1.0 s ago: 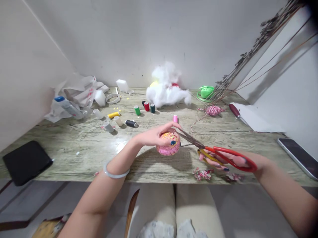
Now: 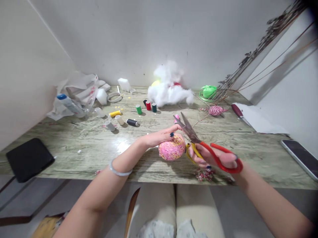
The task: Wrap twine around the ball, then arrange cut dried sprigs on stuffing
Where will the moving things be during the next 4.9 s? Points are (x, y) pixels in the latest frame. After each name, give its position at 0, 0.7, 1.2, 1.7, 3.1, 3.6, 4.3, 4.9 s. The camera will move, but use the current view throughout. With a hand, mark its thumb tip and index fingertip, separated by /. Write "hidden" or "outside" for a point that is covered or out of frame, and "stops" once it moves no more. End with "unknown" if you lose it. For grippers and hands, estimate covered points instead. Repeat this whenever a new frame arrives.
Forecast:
pink and yellow twine-wrapped ball: (172, 148) (173, 142) (174, 141) (174, 141) (167, 131) (149, 116) (158, 127) (161, 135)
red and yellow handled scissors: (204, 147) (199, 145) (197, 144) (197, 143) (257, 137) stops
pink thread spool: (177, 118) (177, 118) (177, 118) (177, 118) (177, 118) (180, 114) (201, 74) (142, 101)
left hand: (175, 138)/(188, 131) (180, 132)/(183, 139) (180, 135)/(177, 139) (179, 136)/(177, 138) (168, 119)/(171, 124) (147, 105)/(154, 108) (160, 116)/(163, 122) (166, 127)/(170, 131)
right hand: (235, 157)/(193, 157) (230, 147)/(190, 155) (225, 143)/(187, 151) (225, 146)/(186, 150) (218, 122)/(217, 114) (181, 116)/(178, 111) (195, 79)/(197, 71) (141, 100)/(139, 100)

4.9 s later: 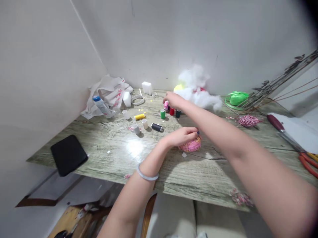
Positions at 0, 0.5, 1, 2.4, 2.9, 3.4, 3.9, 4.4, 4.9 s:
pink and yellow twine-wrapped ball: (191, 143) (201, 144) (205, 147) (222, 147) (225, 149) (225, 149) (212, 138) (206, 138) (207, 139)
pink thread spool: (166, 104) (159, 107) stops
left hand: (198, 135)/(201, 139) (207, 135)/(207, 142) (211, 140)/(211, 144) (226, 170)/(235, 142) (226, 171)/(229, 136) (226, 167)/(238, 141) (215, 148)/(221, 132) (208, 145)/(214, 132) (209, 147)/(214, 134)
right hand: (167, 104)/(164, 103) (214, 128)/(210, 130) (217, 133)/(213, 134) (234, 135)/(228, 137) (236, 133)/(230, 137) (239, 132)/(231, 137) (257, 128)/(254, 128) (239, 146)/(234, 148) (246, 166)/(237, 158)

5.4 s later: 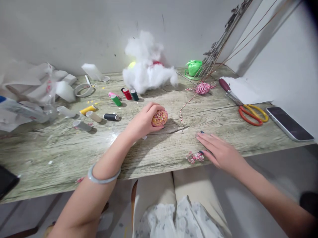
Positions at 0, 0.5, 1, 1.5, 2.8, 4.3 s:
pink and yellow twine-wrapped ball: (160, 118) (162, 119) (164, 120) (165, 122) (168, 124) (171, 128)
left hand: (162, 126)/(165, 111) (164, 127)/(166, 112) (169, 129)/(170, 113) (172, 133)/(171, 114) (173, 136)/(175, 115) (175, 138)/(179, 120)
right hand: (203, 150)/(196, 138) (206, 166)/(200, 163) (206, 164)/(202, 167) (188, 108)/(185, 107) (184, 110)/(190, 100) (181, 118)/(194, 106)

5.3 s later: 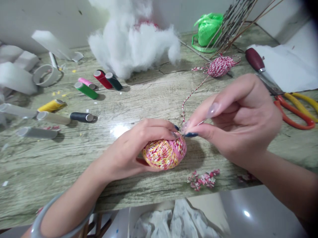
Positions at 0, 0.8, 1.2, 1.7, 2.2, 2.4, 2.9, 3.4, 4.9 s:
pink and yellow twine-wrapped ball: (164, 151) (164, 151) (164, 152) (164, 147) (162, 143) (163, 145) (162, 146) (164, 148) (163, 155)
thin metal needle: (197, 125) (197, 125) (197, 124) (186, 128) (197, 115) (184, 129) (184, 131) (194, 123) hidden
left hand: (171, 167)/(177, 141) (169, 166)/(178, 141) (171, 170)/(179, 141) (171, 174)/(174, 130) (168, 158)/(171, 125) (169, 160)/(175, 130) (167, 159)/(175, 129) (168, 162)/(172, 146) (168, 163)/(179, 144)
right hand: (182, 145)/(215, 121) (182, 144)/(219, 124) (183, 144)/(221, 123) (184, 141)/(212, 112) (188, 130)/(207, 108) (192, 138)/(211, 113) (190, 140)/(213, 115) (186, 138)/(212, 111) (186, 160)/(213, 140)

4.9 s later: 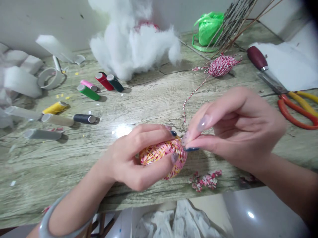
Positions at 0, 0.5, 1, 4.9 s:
pink and yellow twine-wrapped ball: (164, 157) (166, 162) (167, 165) (165, 161)
thin metal needle: hidden (221, 133) (210, 140) hidden
left hand: (169, 164)/(180, 145) (169, 166)/(180, 151) (172, 174)/(180, 160) (177, 166)/(177, 156)
right hand: (187, 161)/(213, 142) (190, 158)/(198, 143) (187, 155)/(200, 157) (181, 152)/(191, 159)

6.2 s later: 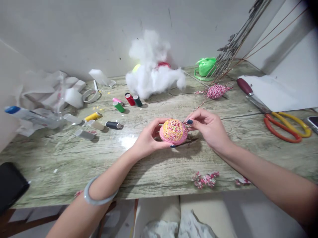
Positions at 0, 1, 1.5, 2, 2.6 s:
pink and yellow twine-wrapped ball: (173, 132) (177, 116) (185, 113) (199, 103) (178, 120)
left hand: (174, 147)/(171, 123) (166, 130)/(165, 114) (164, 133)/(172, 120) (166, 137)/(175, 133) (172, 146)/(186, 127)
right hand: (185, 121)/(189, 123) (184, 114)/(177, 116) (189, 115)/(183, 108) (202, 100)/(195, 98) (184, 121)/(177, 116)

